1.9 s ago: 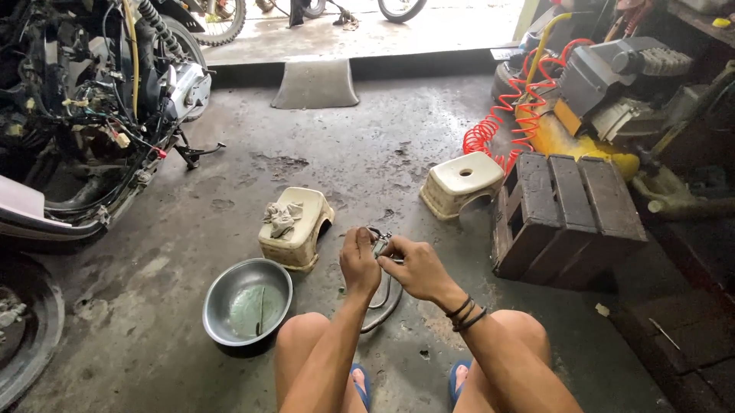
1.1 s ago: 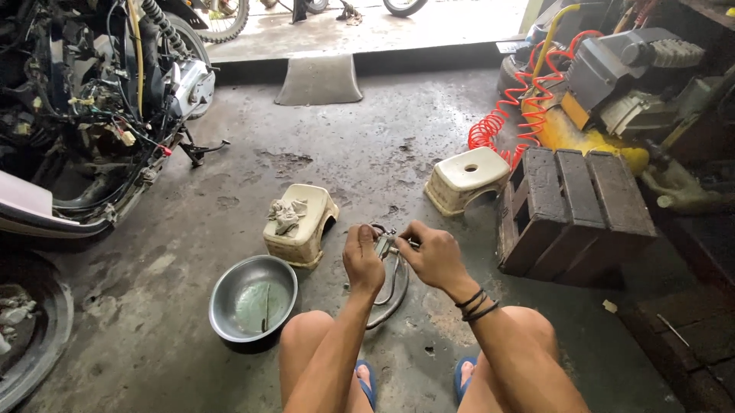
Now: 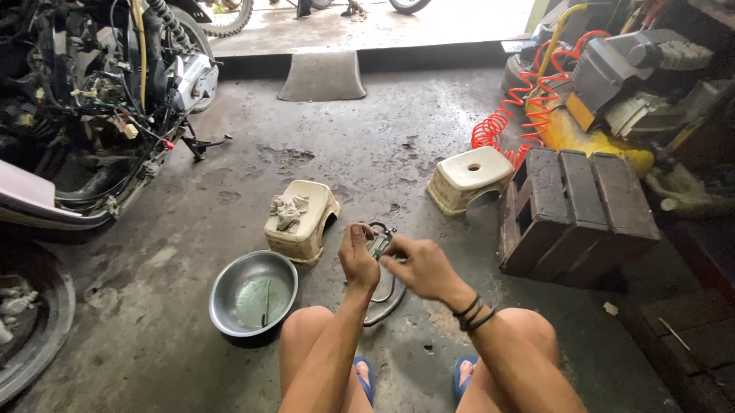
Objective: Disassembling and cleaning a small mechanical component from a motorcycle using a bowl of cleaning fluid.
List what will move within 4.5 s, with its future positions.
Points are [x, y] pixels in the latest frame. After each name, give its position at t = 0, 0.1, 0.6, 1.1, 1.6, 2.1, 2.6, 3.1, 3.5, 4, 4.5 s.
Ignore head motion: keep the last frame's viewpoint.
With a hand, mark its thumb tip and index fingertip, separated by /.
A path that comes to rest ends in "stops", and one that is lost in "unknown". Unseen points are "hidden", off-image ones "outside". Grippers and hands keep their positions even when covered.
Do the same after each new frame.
right hand: [378, 261]/[383, 254] [392, 245]/[401, 243] [393, 246]/[401, 245] [382, 261]/[388, 257] [395, 245]/[405, 244] [393, 252]/[402, 250] [388, 255]/[398, 252] [393, 244]/[403, 245] [383, 261]/[389, 259] [398, 245]/[407, 245] [392, 249]/[399, 248]

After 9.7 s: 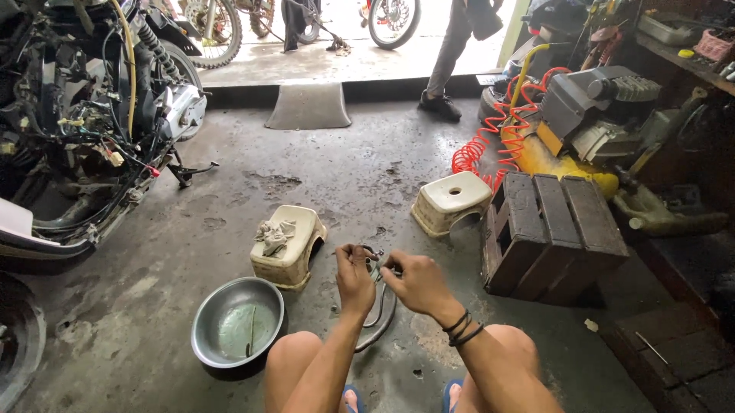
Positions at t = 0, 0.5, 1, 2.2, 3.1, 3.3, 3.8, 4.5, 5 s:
metal carburetor with hoses: [374, 270] [372, 268] [377, 271] [372, 272] [367, 271] [367, 271] [366, 272] [365, 277] [357, 280]
small metal screw: hidden [389, 268] [398, 253] [386, 264] [392, 257] [391, 256] [391, 257] [391, 257] [382, 271]
left hand: [356, 246]/[362, 252] [352, 246]/[358, 251] [361, 248]/[366, 252] [351, 246]/[360, 252] [340, 246]/[348, 253] [342, 246]/[348, 253] [342, 245]/[347, 252] [342, 244]/[351, 259] [329, 242]/[342, 256]
right hand: [379, 270]/[388, 270] [382, 274]/[389, 271] [398, 256]/[406, 254] [382, 266]/[390, 263] [393, 261]/[401, 260] [395, 259]/[402, 259] [394, 261]/[400, 260] [397, 257]/[403, 256] [386, 270]/[393, 273]

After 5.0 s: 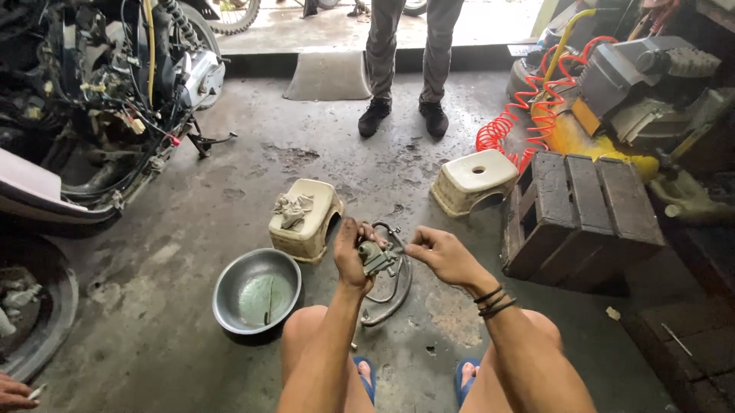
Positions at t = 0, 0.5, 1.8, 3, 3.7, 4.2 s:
small metal screw: [401, 249] [403, 246] [414, 231] hidden hidden hidden
left hand: [348, 217]/[360, 232] [356, 216]/[366, 232] [341, 216]/[356, 229] [330, 219]/[353, 228] [338, 218]/[361, 225] [338, 218]/[360, 225]
right hand: [405, 248]/[413, 251] [408, 241]/[417, 252] [419, 228]/[424, 234] [392, 258]/[397, 247] [394, 259]/[401, 251] [393, 259]/[400, 253]

